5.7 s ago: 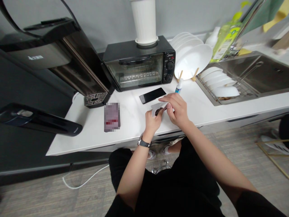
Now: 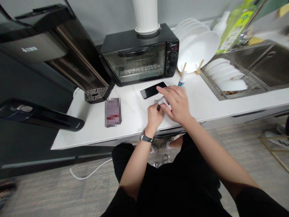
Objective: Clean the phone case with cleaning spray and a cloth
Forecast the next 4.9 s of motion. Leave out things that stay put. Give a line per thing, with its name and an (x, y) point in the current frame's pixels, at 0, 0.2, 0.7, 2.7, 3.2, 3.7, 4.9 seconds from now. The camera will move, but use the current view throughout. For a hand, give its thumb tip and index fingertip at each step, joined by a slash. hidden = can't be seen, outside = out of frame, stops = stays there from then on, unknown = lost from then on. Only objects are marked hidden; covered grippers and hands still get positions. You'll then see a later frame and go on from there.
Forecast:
black phone case: (159, 107) (164, 101) (159, 108) (159, 106) (164, 100) hidden (178, 103)
grey cleaning cloth: (164, 101) (170, 102) hidden hidden (169, 95) (181, 93) (170, 107)
right hand: (161, 106)/(155, 92) (171, 91)/(166, 97) (160, 106)/(151, 101) (165, 98)/(156, 100) (172, 89)/(161, 94) (160, 101)/(157, 101) (153, 121)/(147, 112)

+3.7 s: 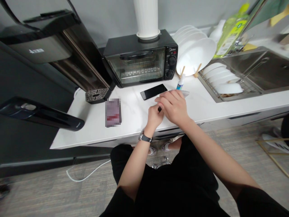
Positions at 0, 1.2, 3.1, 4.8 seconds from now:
black phone case: hidden (178, 105) (178, 105) (169, 110)
grey cleaning cloth: (180, 94) (170, 107) (171, 108) (175, 102)
right hand: (160, 101)/(157, 102) (153, 121)/(147, 113) (150, 121)/(146, 108) (173, 103)/(172, 101)

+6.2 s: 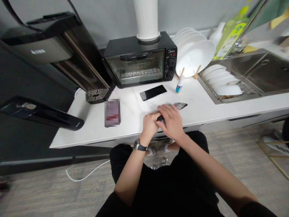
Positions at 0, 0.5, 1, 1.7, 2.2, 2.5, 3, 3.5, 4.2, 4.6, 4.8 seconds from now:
black phone case: (174, 108) (166, 117) (166, 114) (172, 113) (169, 114) (173, 111) (169, 113) (171, 113) (176, 110) stops
grey cleaning cloth: (175, 106) (167, 109) (171, 105) (168, 106) (178, 104) (161, 112) (177, 105) (168, 110) (164, 113) (163, 113) (165, 114)
left hand: (159, 118)/(163, 115) (168, 131)/(167, 112) (161, 122)/(157, 104) (161, 123)/(158, 106) (163, 123)/(157, 105) (159, 122)/(154, 104) (162, 122)/(157, 104) stops
right hand: (156, 120)/(157, 108) (169, 119)/(165, 108) (163, 118)/(164, 106) (160, 121)/(162, 109) (176, 116)/(178, 105) (154, 130)/(153, 118) (170, 116)/(174, 106) (167, 127)/(166, 116) (166, 126)/(163, 115) (158, 128)/(158, 114) (167, 127)/(166, 115)

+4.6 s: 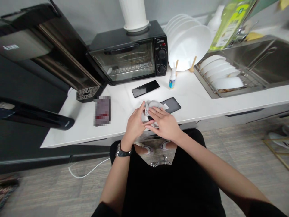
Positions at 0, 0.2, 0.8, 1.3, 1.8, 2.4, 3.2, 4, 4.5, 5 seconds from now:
black phone case: (167, 107) (165, 109) (152, 113) (150, 113) (152, 113) (155, 111) (154, 112) (154, 110) (154, 111) (157, 109)
grey cleaning cloth: (154, 111) (156, 111) (170, 103) (162, 106) (166, 101) (161, 111) (170, 104) (166, 100) (167, 102) (159, 110)
right hand: (147, 127)/(148, 112) (158, 126)/(156, 113) (166, 114)/(167, 104) (164, 120)/(162, 108) (160, 116)/(163, 103) (158, 125)/(157, 111) (162, 118)/(162, 106) (161, 115)/(158, 106) (161, 115)/(161, 104) (150, 124)/(152, 110)

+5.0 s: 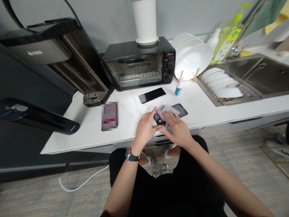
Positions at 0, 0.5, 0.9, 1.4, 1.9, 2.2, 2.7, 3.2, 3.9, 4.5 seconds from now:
grey cleaning cloth: (168, 115) (175, 106) (175, 107) (180, 107) (180, 105) (183, 106) (173, 105) (176, 107) (176, 106) (169, 111)
black smartphone: (152, 95) (152, 95) (155, 95) (163, 113) (165, 110) (168, 110) (164, 112) (163, 111) (164, 111) (156, 113)
left hand: (161, 125)/(157, 107) (161, 123)/(157, 107) (151, 102)/(150, 95) (150, 108)/(150, 105) (152, 106)/(153, 105) (153, 108)/(155, 107) (159, 121)/(152, 103) (160, 121)/(150, 100) (159, 121)/(151, 101) (157, 121)/(153, 102)
right hand: (160, 129)/(161, 115) (175, 117)/(172, 107) (177, 115)/(172, 110) (181, 114)/(176, 112) (186, 111)/(183, 109) (189, 107)/(188, 107) (167, 113)/(164, 106) (175, 114)/(176, 104) (172, 115)/(175, 103) (166, 124)/(166, 111)

